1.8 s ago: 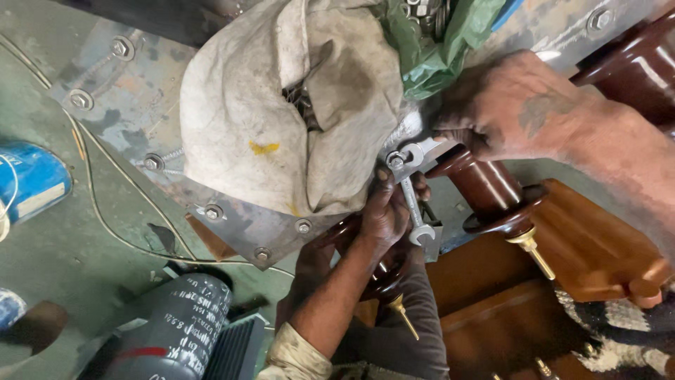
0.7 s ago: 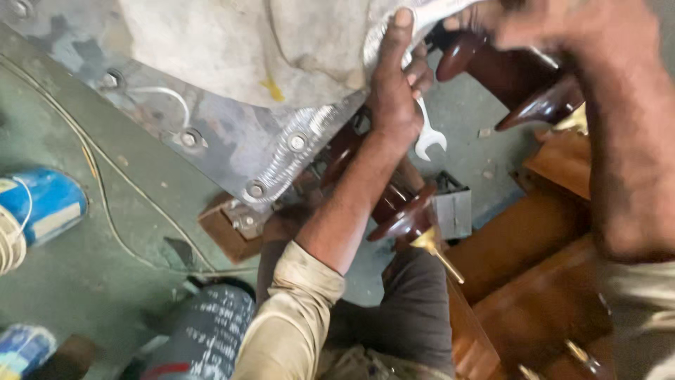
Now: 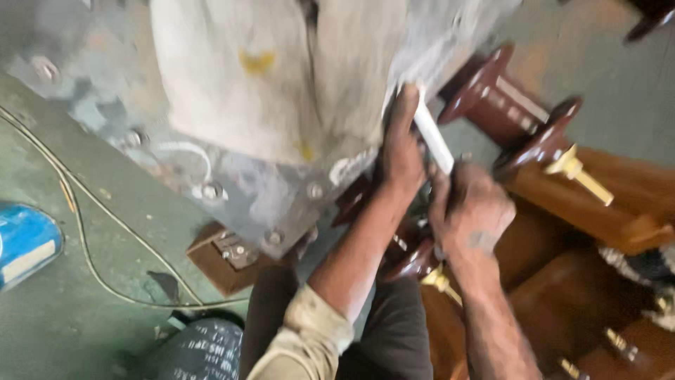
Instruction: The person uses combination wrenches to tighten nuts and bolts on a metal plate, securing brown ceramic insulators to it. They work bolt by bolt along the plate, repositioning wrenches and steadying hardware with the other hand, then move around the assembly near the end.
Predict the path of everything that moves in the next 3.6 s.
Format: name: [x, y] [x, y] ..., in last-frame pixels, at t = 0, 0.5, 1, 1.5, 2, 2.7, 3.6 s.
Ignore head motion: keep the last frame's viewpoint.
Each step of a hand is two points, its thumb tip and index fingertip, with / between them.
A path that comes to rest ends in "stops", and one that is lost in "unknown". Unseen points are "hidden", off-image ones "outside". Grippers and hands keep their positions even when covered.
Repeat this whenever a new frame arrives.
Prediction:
steel wrench: [432, 135] [449, 116] [447, 101] [448, 121] [450, 149] [443, 96] [453, 153]
steel wrench: [416, 171] [412, 184] [417, 167] [412, 180] [407, 193] [416, 166] [401, 200]
left hand: [405, 100]/[418, 88] [383, 152]/[404, 140] [414, 111]/[416, 124] [436, 91]/[452, 83] [404, 161]/[408, 168] [417, 102]/[413, 123] [403, 171]/[405, 175]
right hand: [441, 175]/[458, 186] [494, 108]/[516, 98] [453, 116]/[488, 97] [451, 143]/[467, 164] [472, 162]/[500, 149] [467, 108]/[484, 95] [474, 159]/[501, 147]

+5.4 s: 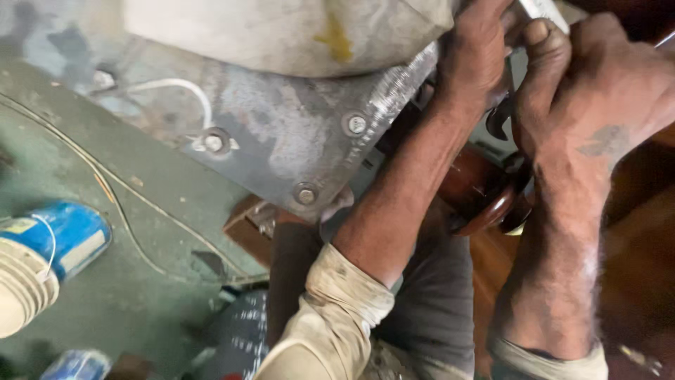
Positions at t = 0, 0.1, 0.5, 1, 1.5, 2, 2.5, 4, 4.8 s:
steel wrench: [543, 13] [532, 34] [520, 26] [326, 22] outside outside [461, 5] outside outside
steel wrench: hidden hidden [449, 105] [346, 230] [351, 256] [390, 78] [370, 161] [278, 368] [386, 190]
right hand: [553, 61]/[567, 69] [542, 75]/[562, 71] [534, 62]/[567, 59] [361, 77]/[381, 38] [365, 2]/outside [505, 34]/[522, 26] outside outside outside

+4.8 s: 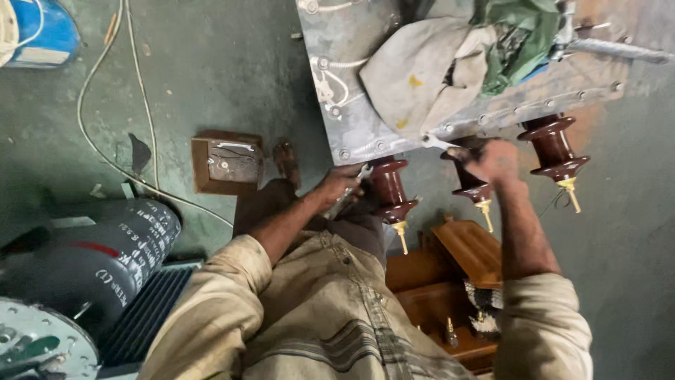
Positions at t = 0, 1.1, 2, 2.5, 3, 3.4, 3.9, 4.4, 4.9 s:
steel wrench: [446, 146] [425, 168] [429, 189] [418, 192] [398, 183] [341, 180] [422, 180] [379, 171] [422, 189]
steel wrench: [349, 190] [367, 195] [367, 195] [371, 199] [371, 202] [368, 199] [365, 196] [363, 194] [360, 193]
left hand: [361, 182]/[369, 167] [339, 152]/[373, 156] [363, 158]/[384, 164] [371, 171]/[387, 171] [371, 179]/[388, 178] [366, 173]/[383, 171] [340, 153]/[376, 158] [362, 164]/[386, 161] [369, 185]/[379, 169]
right hand: [455, 153]/[470, 150] [439, 174]/[443, 165] [449, 197]/[443, 193] [431, 206]/[422, 201] [394, 187]/[395, 176] [352, 191]/[342, 192] [439, 187]/[437, 187] [372, 184]/[362, 187] [436, 198]/[430, 196]

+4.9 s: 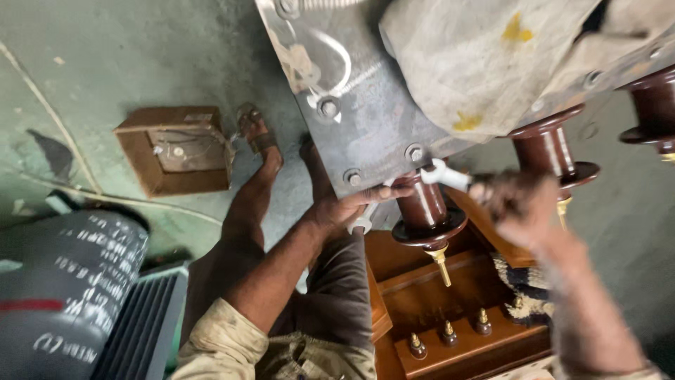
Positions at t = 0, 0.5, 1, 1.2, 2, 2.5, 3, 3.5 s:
steel wrench: [459, 180] [429, 145] [433, 152] [416, 153] [416, 166] [417, 151] [426, 174] [418, 150]
steel wrench: [372, 208] [367, 198] [378, 187] [378, 184] [366, 202] [375, 177] [364, 200] [362, 191]
left hand: [385, 195]/[398, 166] [351, 164]/[378, 157] [375, 134]/[405, 140] [377, 132]/[407, 143] [352, 163]/[388, 168] [370, 124]/[405, 152] [367, 194]/[382, 179] [345, 146]/[380, 151]
right hand: [482, 194]/[473, 190] [455, 145]/[472, 135] [438, 169]/[462, 174] [407, 193]/[416, 197] [434, 178]/[452, 185] [424, 173]/[440, 177] [440, 193]/[461, 197] [427, 168]/[451, 159]

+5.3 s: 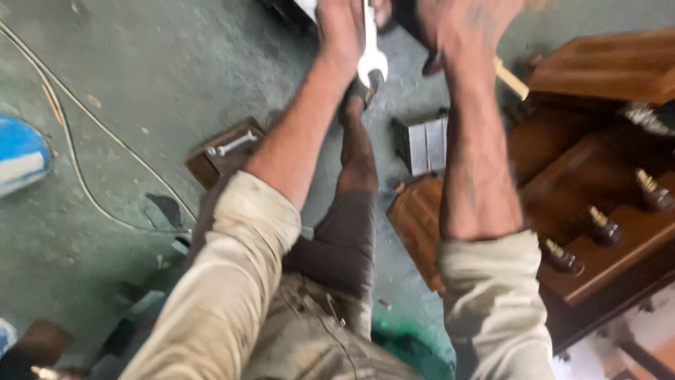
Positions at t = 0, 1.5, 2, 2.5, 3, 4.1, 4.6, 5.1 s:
steel wrench: hidden hidden outside [379, 57] [383, 47] outside outside outside
steel wrench: [370, 37] [360, 19] [339, 100] [311, 114] [307, 106] [293, 76] [313, 78] [240, 163]
left hand: outside/[374, 4] outside [347, 51]/[363, 53] [319, 74]/[337, 76] [325, 54]/[335, 51] [293, 11]/[308, 3] [293, 22]/[304, 15] [236, 118]/[244, 111]

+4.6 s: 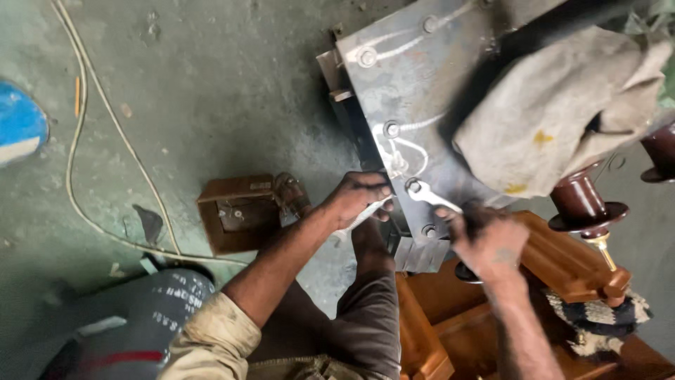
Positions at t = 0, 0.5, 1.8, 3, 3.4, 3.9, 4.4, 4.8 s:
steel wrench: [437, 201] [420, 159] hidden [469, 187] [574, 133] [566, 149] [558, 163] hidden
steel wrench: [366, 214] [276, 249] [193, 176] [436, 168] [469, 161] [508, 152] [544, 144] hidden
green plastic bag of nuts and washers: hidden hidden outside outside outside outside [659, 35] outside
left hand: [377, 188]/[385, 183] [291, 218]/[296, 209] [248, 124]/[265, 137] [448, 197]/[458, 155] [453, 180]/[486, 127] [473, 148]/[457, 128] [433, 130]/[427, 97] [418, 146]/[443, 124]
right hand: [445, 204]/[464, 216] [423, 164]/[437, 177] [373, 172]/[387, 175] [451, 189]/[441, 183] [556, 139]/[575, 137] [572, 120]/[634, 76] [579, 40]/[595, 15] [546, 52]/[571, 9]

